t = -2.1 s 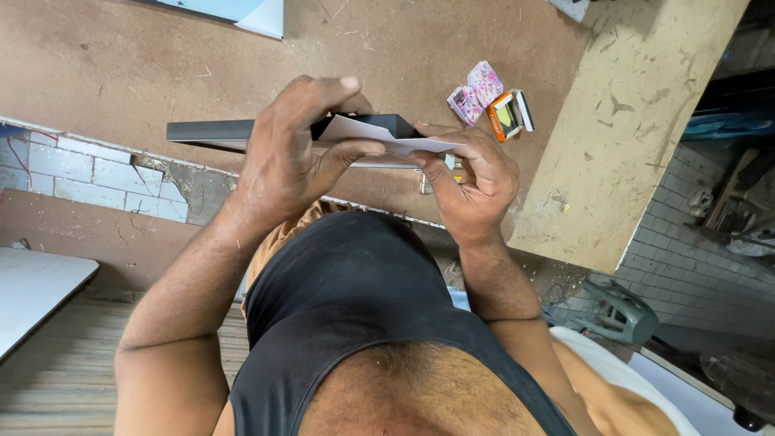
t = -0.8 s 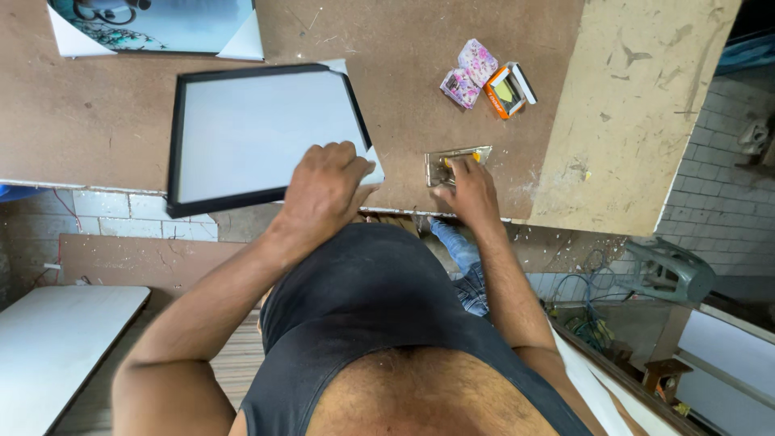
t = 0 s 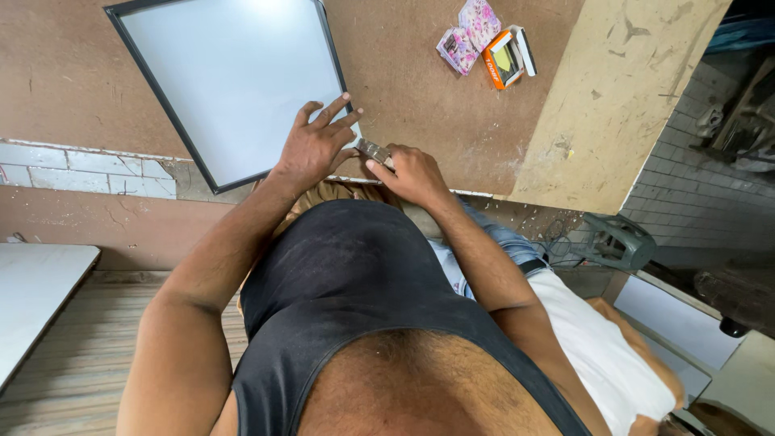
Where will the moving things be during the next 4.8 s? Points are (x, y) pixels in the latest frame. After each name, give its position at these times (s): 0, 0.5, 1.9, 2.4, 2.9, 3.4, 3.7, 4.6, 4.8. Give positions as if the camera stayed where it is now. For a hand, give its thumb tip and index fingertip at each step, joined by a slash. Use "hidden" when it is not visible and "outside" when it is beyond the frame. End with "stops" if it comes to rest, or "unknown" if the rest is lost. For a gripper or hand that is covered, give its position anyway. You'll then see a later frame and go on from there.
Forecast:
black-framed tree and sunset picture: (236, 85) (232, 84) (282, 91) (270, 95) (263, 130) (296, 108) (245, 77) (229, 73) (232, 75)
metal staple gun with yellow handle: (381, 155) (378, 157) (434, 141) (434, 141) (434, 141) (434, 141) (440, 130) (376, 149) (377, 150)
white paper corner protector: (354, 133) (351, 136) hidden hidden hidden hidden outside outside outside
white paper corner protector: hidden hidden (451, 63) (369, 93) (376, 144) (371, 95) (354, 131) stops
left hand: (354, 154)/(347, 139) (353, 156)/(345, 142) (367, 114)/(344, 43) (368, 103)/(333, 69) (360, 172)/(346, 141) (354, 126)/(350, 76) (359, 150)/(352, 133) (352, 148)/(343, 134) (352, 149)/(343, 135)
right hand: (370, 164)/(391, 162) (360, 160)/(378, 161) (477, 103)/(488, 82) (405, 106)/(417, 88) (381, 129)/(377, 121) (429, 83)/(433, 88) (414, 163)/(426, 128) (359, 163)/(386, 160) (357, 160)/(384, 160)

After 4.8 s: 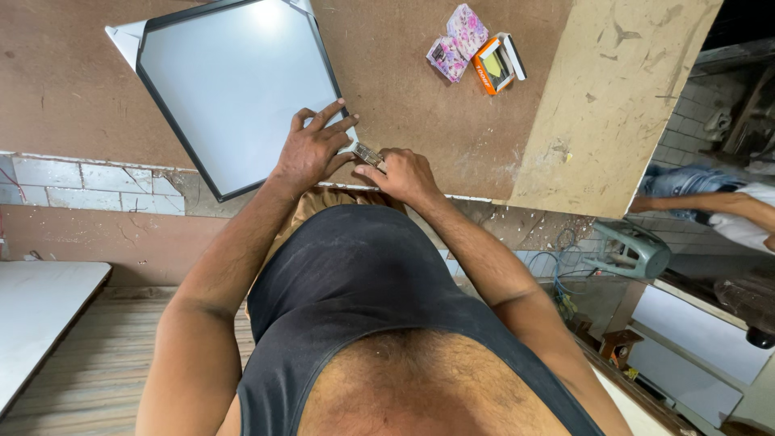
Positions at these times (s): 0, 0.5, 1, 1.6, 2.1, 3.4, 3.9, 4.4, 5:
black-framed tree and sunset picture: (236, 92) (255, 86) (359, 85) (252, 121) (253, 115) (251, 91) (232, 88) (220, 96) (284, 79)
metal staple gun with yellow handle: (375, 159) (419, 152) (427, 155) (427, 155) (427, 155) (411, 148) (390, 157) (366, 153) (429, 139)
white paper corner protector: (302, 6) outside (317, 23) hidden hidden (140, 43) (119, 56) (113, 54) (134, 51)
white paper corner protector: (351, 139) (355, 138) (415, 121) hidden hidden (301, 1) hidden hidden outside
white paper corner protector: hidden hidden hidden (423, 83) (363, 105) (356, 141) (344, 131) (341, 135) (349, 137)
left hand: (353, 159)/(344, 146) (301, 188)/(284, 165) (242, 207)/(242, 203) (356, 140)/(328, 67) (344, 113)/(313, 70) (360, 160)/(353, 143) (344, 155)/(337, 141) (344, 155)/(331, 144) (268, 178)/(272, 173)
right hand: (358, 169)/(384, 169) (387, 166)/(418, 153) (456, 70)/(465, 55) (456, 118)/(467, 92) (389, 118)/(403, 98) (399, 174)/(410, 141) (386, 167)/(404, 162) (352, 162)/(375, 159) (407, 144)/(425, 135)

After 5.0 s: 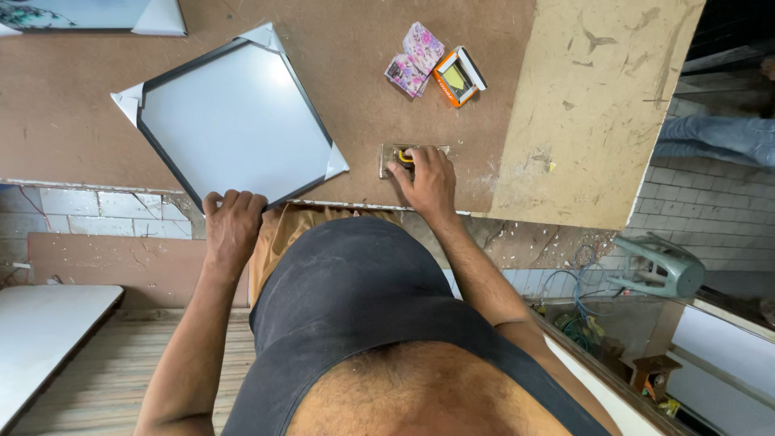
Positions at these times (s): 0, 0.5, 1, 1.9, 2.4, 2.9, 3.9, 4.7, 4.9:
black-framed tree and sunset picture: (232, 125) (262, 42) outside outside stops
black-framed blue cityscape picture: hidden hidden hidden hidden outside outside (326, 115) (291, 96) (288, 100)
metal staple gun with yellow handle: (409, 159) (453, 121) stops
white paper corner protector: hidden hidden hidden hidden hidden hidden hidden (367, 89) (371, 106)
left hand: (260, 206)/(263, 202) (178, 141)/(156, 119) (165, 60)/(133, 46) (183, 94)/(127, 42) (159, 97)/(105, 56) (217, 62)/(195, 12) (267, 112)/(264, 79) (358, 103)/(329, 28) (360, 118)/(327, 78)
right hand: (389, 164)/(408, 155) (375, 138)/(372, 109) (326, 67)/(331, 49) (360, 29)/(386, 3) outside outside (429, 44)/(429, 42) (399, 108)/(418, 92) (397, 122)/(415, 108)

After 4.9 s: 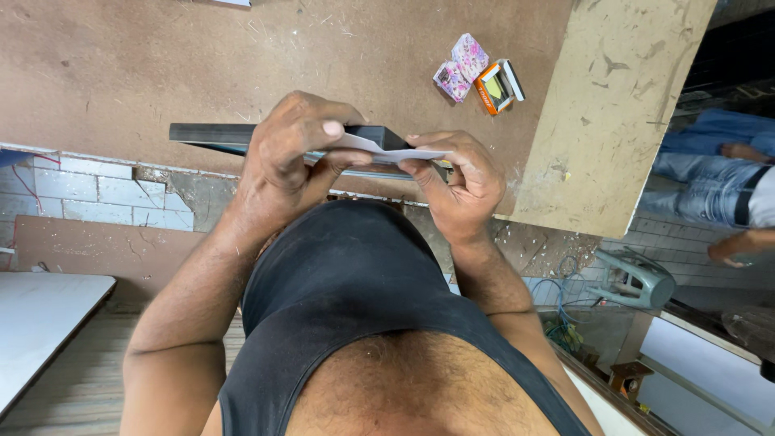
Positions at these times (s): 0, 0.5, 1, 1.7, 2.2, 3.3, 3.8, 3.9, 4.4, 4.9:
black-framed blue cityscape picture: (303, 140) (299, 167) (315, 171) (265, 96) (239, 107) (258, 89) (256, 98) (255, 109) (348, 125) (290, 124)
metal staple gun with yellow handle: (514, 193) (514, 193) (514, 193) (426, 169) (372, 173) (397, 163) (432, 160) stops
white paper corner protector: (381, 150) (388, 186) (396, 200) (355, 147) (351, 154) (352, 144) (365, 138) (377, 121) (444, 126) hidden
white paper corner protector: hidden hidden hidden hidden hidden hidden hidden hidden (494, 31) (381, 112)
left hand: (370, 161)/(343, 131) (378, 210)/(381, 180) (392, 213)/(406, 173) (360, 160)/(353, 154) (350, 174)/(344, 161) (324, 181)/(319, 148) (230, 205)/(221, 201) (212, 224)/(200, 206) (296, 132)/(282, 101) (375, 131)/(351, 69)
right hand: (405, 163)/(423, 152) (403, 208)/(417, 179) (391, 167)/(397, 186) (428, 178)/(437, 170) (363, 181)/(382, 177) (379, 175)/(408, 163) (445, 87)/(478, 55) (440, 86)/(460, 66) (511, 59)/(513, 55) (409, 123)/(433, 106)

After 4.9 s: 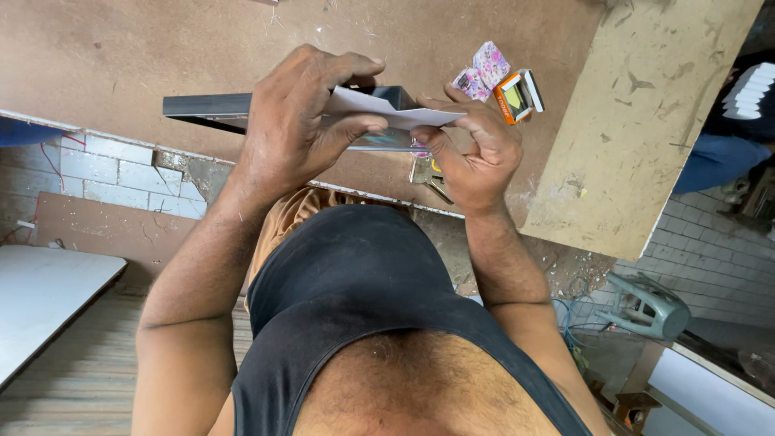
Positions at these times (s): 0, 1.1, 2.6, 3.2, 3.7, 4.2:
black-framed blue cityscape picture: (303, 115) (302, 141) (264, 106) (286, 103) (300, 117) (319, 124)
metal staple gun with yellow handle: (427, 173) hidden (392, 174) (444, 171) stops
white paper corner protector: (394, 111) (384, 168) (371, 155) (381, 157) (432, 131) (453, 142)
left hand: (386, 130)/(368, 66) (378, 192)/(383, 132) (372, 174)/(364, 162) (328, 196)/(314, 174) (272, 208)/(271, 202) (358, 134)/(351, 97)
right hand: (420, 126)/(446, 111) (378, 138)/(378, 163) (377, 190)/(402, 184) (421, 179)/(442, 170) (485, 98)/(489, 90) (525, 83)/(518, 78)

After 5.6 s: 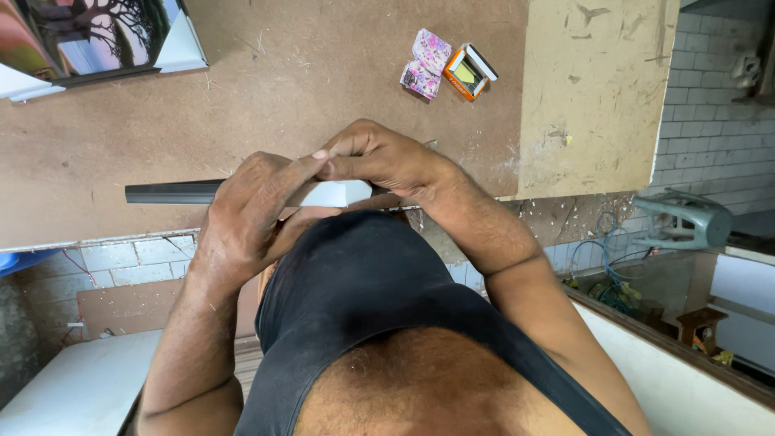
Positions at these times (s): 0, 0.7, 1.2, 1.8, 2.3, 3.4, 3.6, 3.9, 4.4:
black-framed blue cityscape picture: (248, 194) (222, 168) (215, 164) (223, 168) (236, 152) (219, 185) (221, 182) (221, 181) (221, 204)
metal staple gun with yellow handle: hidden (393, 169) (371, 182) (357, 186) (398, 174) (353, 180) (353, 180) (353, 180) hidden
white paper corner protector: hidden (121, 141) (114, 153) (123, 150) (141, 141) (95, 219) (101, 216) (102, 214) (114, 216)
white paper corner protector: (337, 193) (331, 190) (328, 172) (333, 175) (343, 171) hidden hidden hidden hidden
white paper corner protector: hidden hidden hidden hidden hidden (334, 126) (305, 150) (294, 152) (316, 195)
left hand: (333, 221)/(316, 165) (336, 204)/(325, 195) (333, 194)/(324, 184) (340, 193)/(329, 183) (283, 242)/(265, 226) (312, 186)/(260, 129) (295, 169)/(245, 121) (289, 165)/(265, 155) (311, 219)/(286, 187)
right hand: (330, 166)/(318, 178) (387, 198)/(387, 168) (365, 194)/(386, 189) (348, 195)/(369, 191) (385, 173)/(410, 165) (366, 140)/(379, 108) (338, 154)/(344, 132) (343, 156)/(347, 137) (311, 172)/(314, 177)

